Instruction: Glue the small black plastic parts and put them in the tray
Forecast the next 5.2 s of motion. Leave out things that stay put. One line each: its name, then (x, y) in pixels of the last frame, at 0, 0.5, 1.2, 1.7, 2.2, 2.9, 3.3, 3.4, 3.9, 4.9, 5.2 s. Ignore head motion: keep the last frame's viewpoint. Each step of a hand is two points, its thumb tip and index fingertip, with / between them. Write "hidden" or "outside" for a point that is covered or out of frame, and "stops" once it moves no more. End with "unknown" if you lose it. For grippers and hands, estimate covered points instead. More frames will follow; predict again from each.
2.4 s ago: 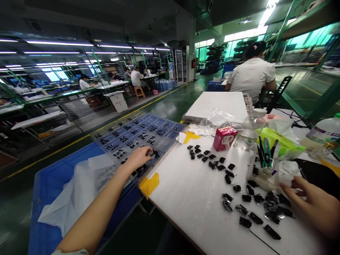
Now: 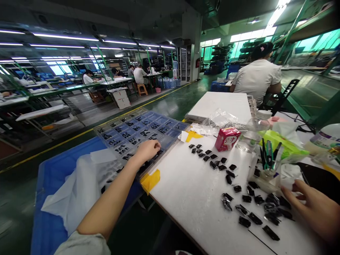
left hand: (163, 149)/(161, 147) (200, 153)/(202, 146) (204, 151)/(203, 146) (203, 152)/(203, 146) (171, 132)/(169, 129) (170, 134)/(169, 132) (167, 138)/(166, 136) (167, 139)/(166, 137) unknown
right hand: (279, 188)/(291, 195) (278, 187)/(287, 191) (276, 186)/(285, 191) (279, 188)/(288, 193) (279, 186)/(287, 192) (279, 188)/(284, 191) (279, 188)/(286, 193) (279, 188)/(285, 192) stops

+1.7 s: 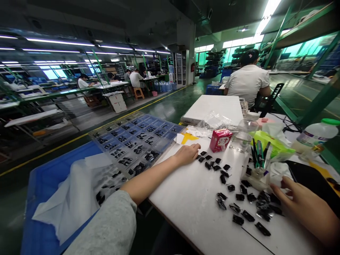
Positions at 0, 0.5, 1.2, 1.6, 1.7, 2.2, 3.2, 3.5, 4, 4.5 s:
left hand: (199, 154)/(199, 149) (167, 136)/(165, 133) (167, 137)/(165, 135) (163, 141)/(163, 139) (163, 142)/(162, 140) unknown

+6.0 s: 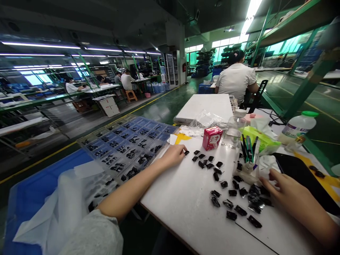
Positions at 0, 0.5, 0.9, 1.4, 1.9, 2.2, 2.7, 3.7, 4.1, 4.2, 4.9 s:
small black plastic part: (186, 152) (151, 143) hidden hidden hidden hidden hidden hidden hidden hidden hidden
small black plastic part: (197, 152) (197, 152) (197, 152) hidden hidden hidden hidden hidden hidden hidden (166, 136)
small black plastic part: (195, 159) (195, 159) (195, 159) hidden hidden hidden hidden hidden hidden (192, 169) (190, 168)
left hand: (187, 154)/(186, 150) (154, 145)/(152, 142) (178, 149)/(178, 145) (209, 162)/(211, 158) (210, 163)/(207, 157) (209, 163)/(207, 158) (210, 166)/(208, 161) (213, 168)/(211, 163) (208, 160)/(207, 159) (203, 155)/(201, 154) (169, 134)/(168, 133)

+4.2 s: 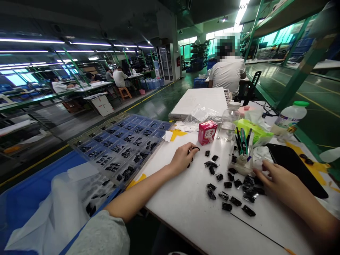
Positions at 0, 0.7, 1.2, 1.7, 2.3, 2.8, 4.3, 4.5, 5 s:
small black plastic part: (189, 164) (186, 164) (186, 164) (186, 164) (181, 157) hidden hidden hidden hidden
left hand: (198, 151)/(197, 149) (164, 131)/(163, 130) (160, 132)/(159, 130) (165, 136)/(164, 134) (183, 159)/(183, 156) (161, 133)/(159, 131) (162, 130)/(161, 127) (163, 127)/(163, 126) (169, 127)/(168, 125)
right hand: (253, 171)/(262, 174) (251, 171)/(259, 174) (252, 171)/(259, 174) (252, 172)/(259, 175) (252, 171)/(260, 174) (251, 171)/(260, 174) (252, 171)/(259, 174) (251, 170)/(257, 172) (250, 169)/(253, 170)

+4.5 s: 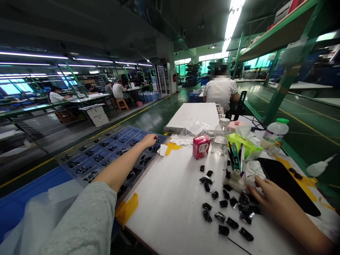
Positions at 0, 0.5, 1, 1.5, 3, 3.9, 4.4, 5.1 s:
left hand: (159, 141)/(159, 139) (166, 141)/(165, 139) (166, 138)/(165, 137) (167, 144)/(166, 142) (162, 138)/(161, 136) (159, 147)/(160, 144) (168, 149)/(169, 146) (199, 220)/(202, 211)

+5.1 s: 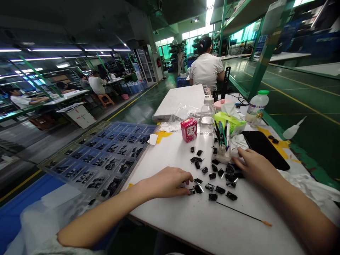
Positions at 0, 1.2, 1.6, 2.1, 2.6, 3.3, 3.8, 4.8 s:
small black plastic part: (198, 188) (197, 191) (191, 195) (184, 200) stops
left hand: (189, 195)/(192, 187) (199, 195)/(204, 189) (196, 192)/(204, 192) (199, 187)/(206, 187) (195, 185)/(208, 187) (205, 160)/(204, 151) (201, 157)/(201, 153) (207, 160)/(209, 155)

